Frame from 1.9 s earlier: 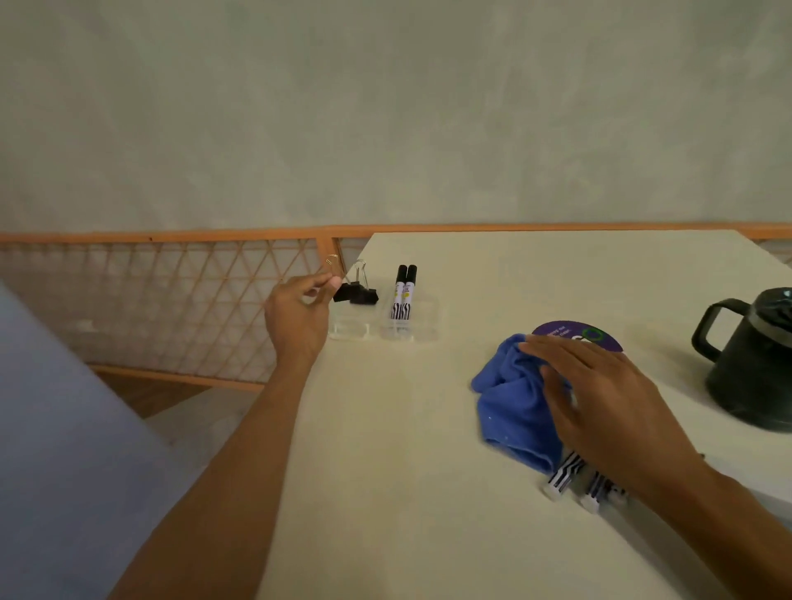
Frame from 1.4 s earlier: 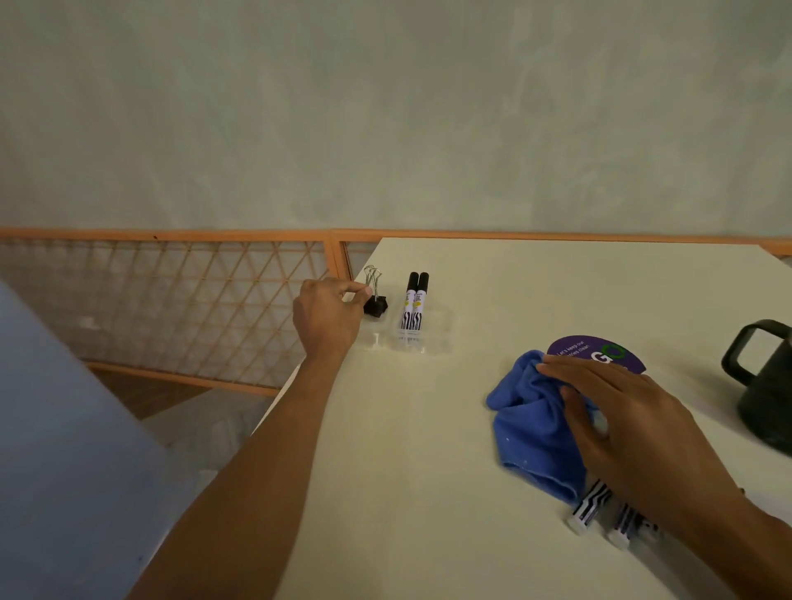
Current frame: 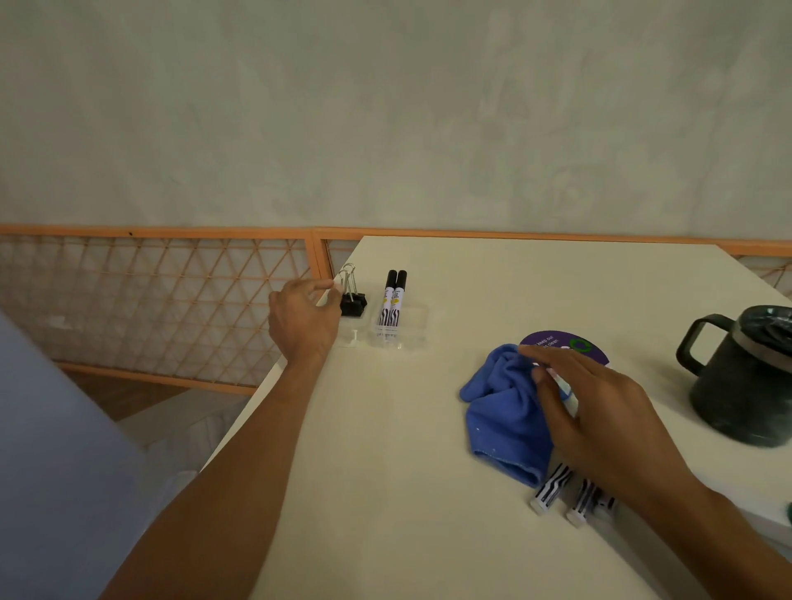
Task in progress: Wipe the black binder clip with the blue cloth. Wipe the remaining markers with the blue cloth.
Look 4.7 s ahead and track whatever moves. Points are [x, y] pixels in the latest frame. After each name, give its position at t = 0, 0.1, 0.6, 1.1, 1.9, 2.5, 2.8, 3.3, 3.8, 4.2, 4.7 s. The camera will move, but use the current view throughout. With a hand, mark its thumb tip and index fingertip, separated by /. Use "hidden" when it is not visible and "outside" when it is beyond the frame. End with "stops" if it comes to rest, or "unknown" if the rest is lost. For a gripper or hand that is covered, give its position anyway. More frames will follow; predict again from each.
blue cloth: [505, 412] [505, 412] [505, 412] [505, 412] [505, 412] [505, 412] [505, 412] [505, 412] [531, 381] [533, 402] [544, 369]
white marker with black cap: [554, 486] [554, 486] [554, 486] [554, 486] [566, 460] [479, 303] [528, 349] [496, 305] [478, 294] [483, 297] [504, 331]
left hand: [339, 285]/[334, 283] [340, 283]/[334, 282] [494, 365]/[497, 354] [516, 394]/[519, 387] [538, 488]/[508, 480] [440, 336]/[442, 331] [476, 363]/[474, 353] [464, 342]/[465, 346] [450, 331]/[452, 335] [454, 335]/[456, 337] [474, 358]/[473, 353]
right hand: [545, 376]/[528, 351] [553, 374]/[534, 351] [593, 390]/[574, 378] [593, 440]/[567, 418] [607, 371]/[582, 355] [592, 357]/[582, 340] [568, 341]/[560, 332] [545, 366]/[549, 350] [569, 369]/[574, 348] [565, 366]/[583, 375] [614, 328]/[597, 330]

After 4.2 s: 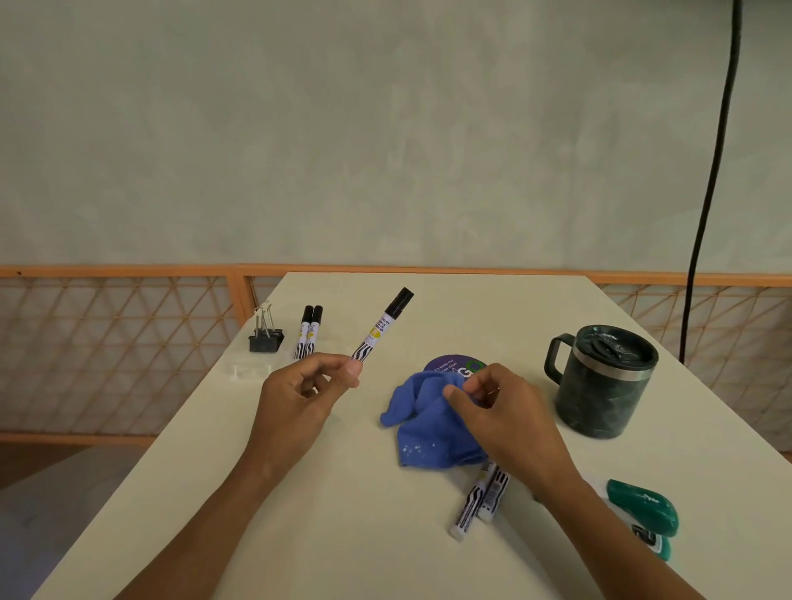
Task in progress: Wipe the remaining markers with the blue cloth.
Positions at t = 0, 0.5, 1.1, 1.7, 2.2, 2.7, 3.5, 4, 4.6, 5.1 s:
blue cloth: [431, 419] [436, 388] [447, 404] [440, 410] [435, 401] [440, 404] stops
white marker with black cap: [380, 328] [401, 357] [403, 366] [416, 381] [403, 373] [412, 375] [429, 376] [418, 368] stops
left hand: [352, 363]/[355, 365] [371, 383]/[369, 379] [378, 388]/[370, 381] [388, 401]/[385, 397] [377, 395]/[373, 386] [382, 400]/[378, 389] [403, 406]/[402, 386] [390, 383]/[392, 377] [384, 384]/[386, 373] [385, 385]/[385, 374]
right hand: [450, 384]/[465, 391] [480, 349]/[469, 352] [471, 381]/[456, 358] [462, 361]/[464, 354] [457, 362]/[457, 343] [470, 356]/[462, 352] [480, 361]/[476, 355] [465, 357]/[467, 338] stops

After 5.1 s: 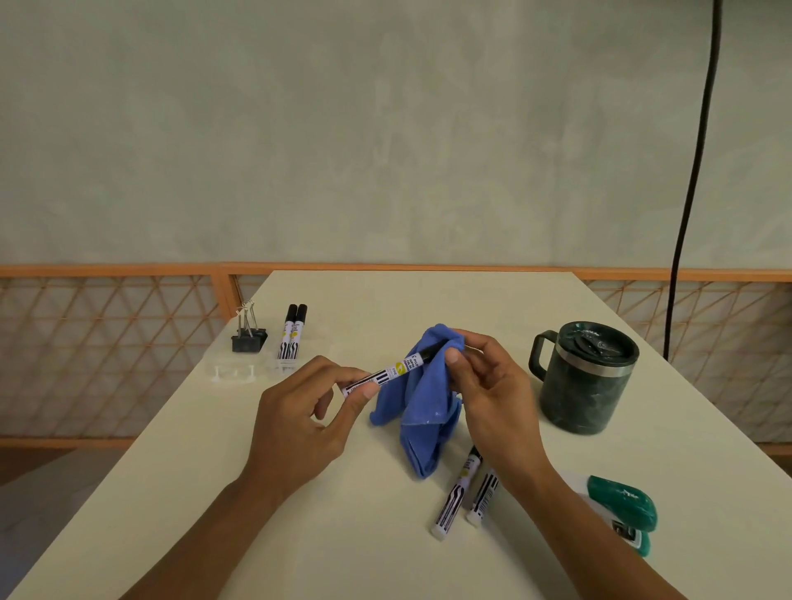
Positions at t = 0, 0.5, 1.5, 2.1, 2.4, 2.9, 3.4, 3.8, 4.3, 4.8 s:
white marker with black cap: [395, 370] [397, 368] [400, 372] [399, 373] [395, 374] [393, 379] [394, 369] [400, 372] [399, 370] [417, 365]
left hand: [365, 385]/[366, 374] [369, 383]/[368, 370] [379, 399]/[373, 382] [368, 386]/[371, 390] [370, 388]/[372, 385] [372, 391]/[372, 383] [370, 388]/[368, 375] [375, 388]/[372, 374] [375, 387]/[371, 376] [388, 407]/[386, 389]
right hand: [452, 355]/[449, 339] [462, 350]/[453, 343] [451, 351]/[453, 340] [476, 337]/[464, 338] [442, 351]/[441, 338] [436, 352]/[441, 341] [444, 348]/[439, 340] [463, 336]/[447, 341] [441, 347]/[438, 341] [439, 349]/[426, 351]

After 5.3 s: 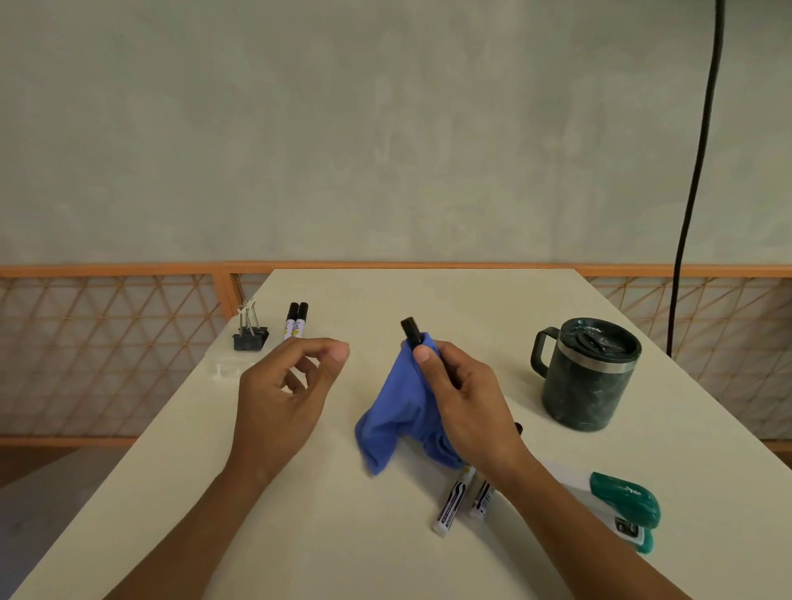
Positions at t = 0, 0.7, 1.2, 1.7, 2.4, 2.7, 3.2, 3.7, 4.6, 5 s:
blue cloth: [405, 408] [381, 426] [381, 428] [390, 422] [412, 395] [398, 396] [384, 406] [382, 415] [416, 386] [421, 388]
white marker with black cap: [422, 354] [377, 382] [377, 379] [360, 365] [401, 313] [400, 317] [354, 343] [350, 348] [393, 378] [390, 381]
left hand: [336, 353]/[342, 353] [349, 357]/[341, 389] [349, 356]/[342, 386] [314, 335]/[321, 361] [386, 399]/[382, 396] [362, 379]/[338, 392] [356, 352]/[364, 354] [346, 350]/[358, 363] [380, 379]/[394, 393] [378, 378]/[390, 396]
right hand: [424, 346]/[411, 369] [375, 390]/[376, 391] [381, 385]/[382, 385] [407, 390]/[390, 389] [439, 346]/[430, 332] [441, 348]/[430, 332] [399, 383]/[396, 361] [418, 390]/[391, 384] [434, 355]/[431, 329] [445, 347]/[440, 336]

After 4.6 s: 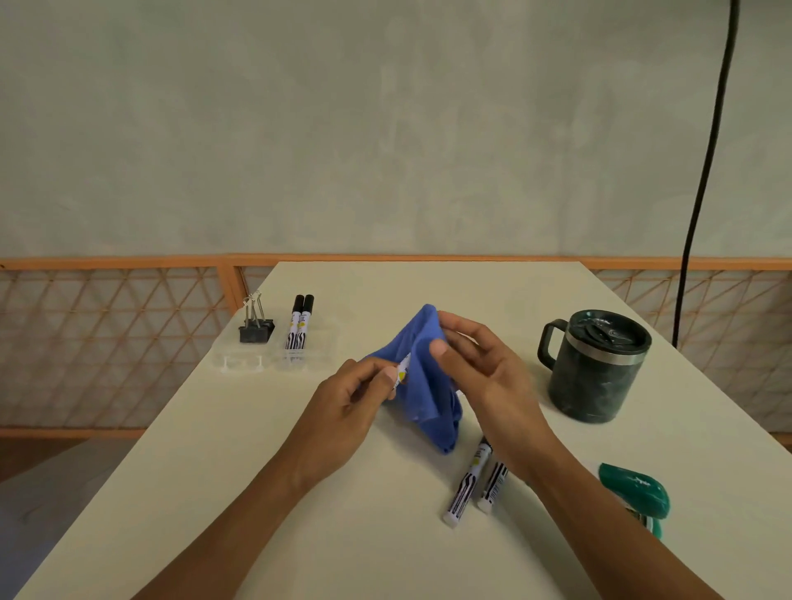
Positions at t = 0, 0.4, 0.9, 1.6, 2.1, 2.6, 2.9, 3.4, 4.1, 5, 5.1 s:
white marker with black cap: [401, 370] [399, 373] [395, 379] [399, 375] [399, 372] [403, 373] [409, 374] [396, 367] [378, 342] [302, 300] [307, 308]
left hand: [388, 371]/[402, 384] [387, 369]/[398, 387] [397, 378]/[401, 380] [397, 379]/[398, 368] [393, 379]/[393, 361] [395, 381]/[397, 360] [395, 381]/[399, 373] [384, 374]/[384, 362] [364, 359]/[366, 359] [308, 309]/[298, 311] [315, 314]/[302, 316]
right hand: [443, 346]/[439, 320] [454, 339]/[448, 328] [435, 353]/[443, 338] [447, 342]/[448, 335] [446, 341]/[447, 340] [444, 343]/[448, 339] [458, 340]/[458, 337] [456, 343]/[439, 337] [467, 335]/[467, 329] [449, 342]/[448, 336] [449, 343]/[449, 337]

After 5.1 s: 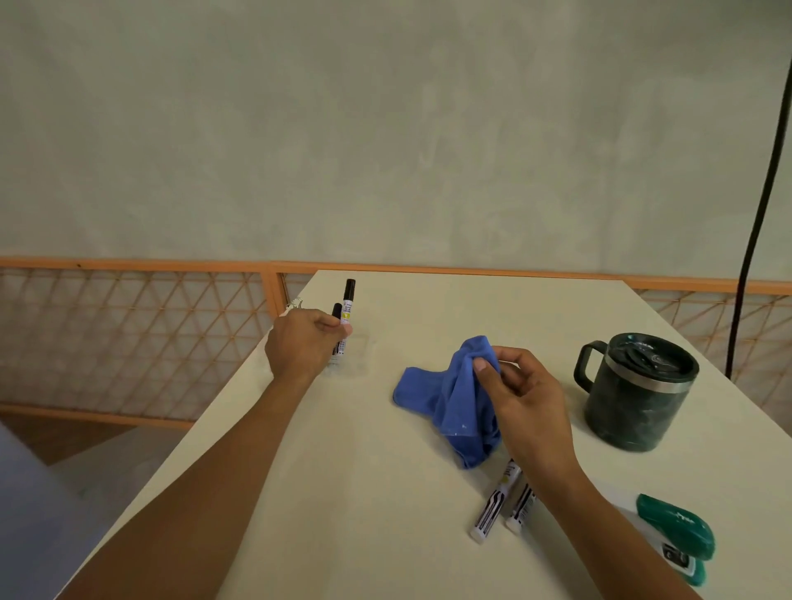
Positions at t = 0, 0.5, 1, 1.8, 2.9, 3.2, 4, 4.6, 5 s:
blue cloth: [459, 400] [458, 399] [460, 399] [486, 385] [491, 385] [472, 394] [474, 399] [469, 398] [478, 396]
white marker with black cap: [345, 317] [351, 330] stops
white marker with black cap: [497, 496] [497, 496] [497, 496] [497, 496] [424, 381] [427, 383] [439, 390] [437, 394] [448, 392]
left hand: [352, 323]/[339, 324] [354, 346]/[339, 333] [354, 343]/[343, 334] [486, 461]/[454, 453] [409, 389]/[408, 380] [417, 393]/[415, 383] [433, 397]/[436, 389] [433, 397]/[435, 395] [440, 398]/[442, 397]
right hand: [482, 359]/[482, 353] [482, 359]/[482, 352] [488, 356]/[488, 350] [532, 345]/[519, 336] [530, 358]/[524, 340] [496, 367]/[482, 343] [488, 357]/[485, 357] [477, 364]/[475, 351] [503, 352]/[487, 355]

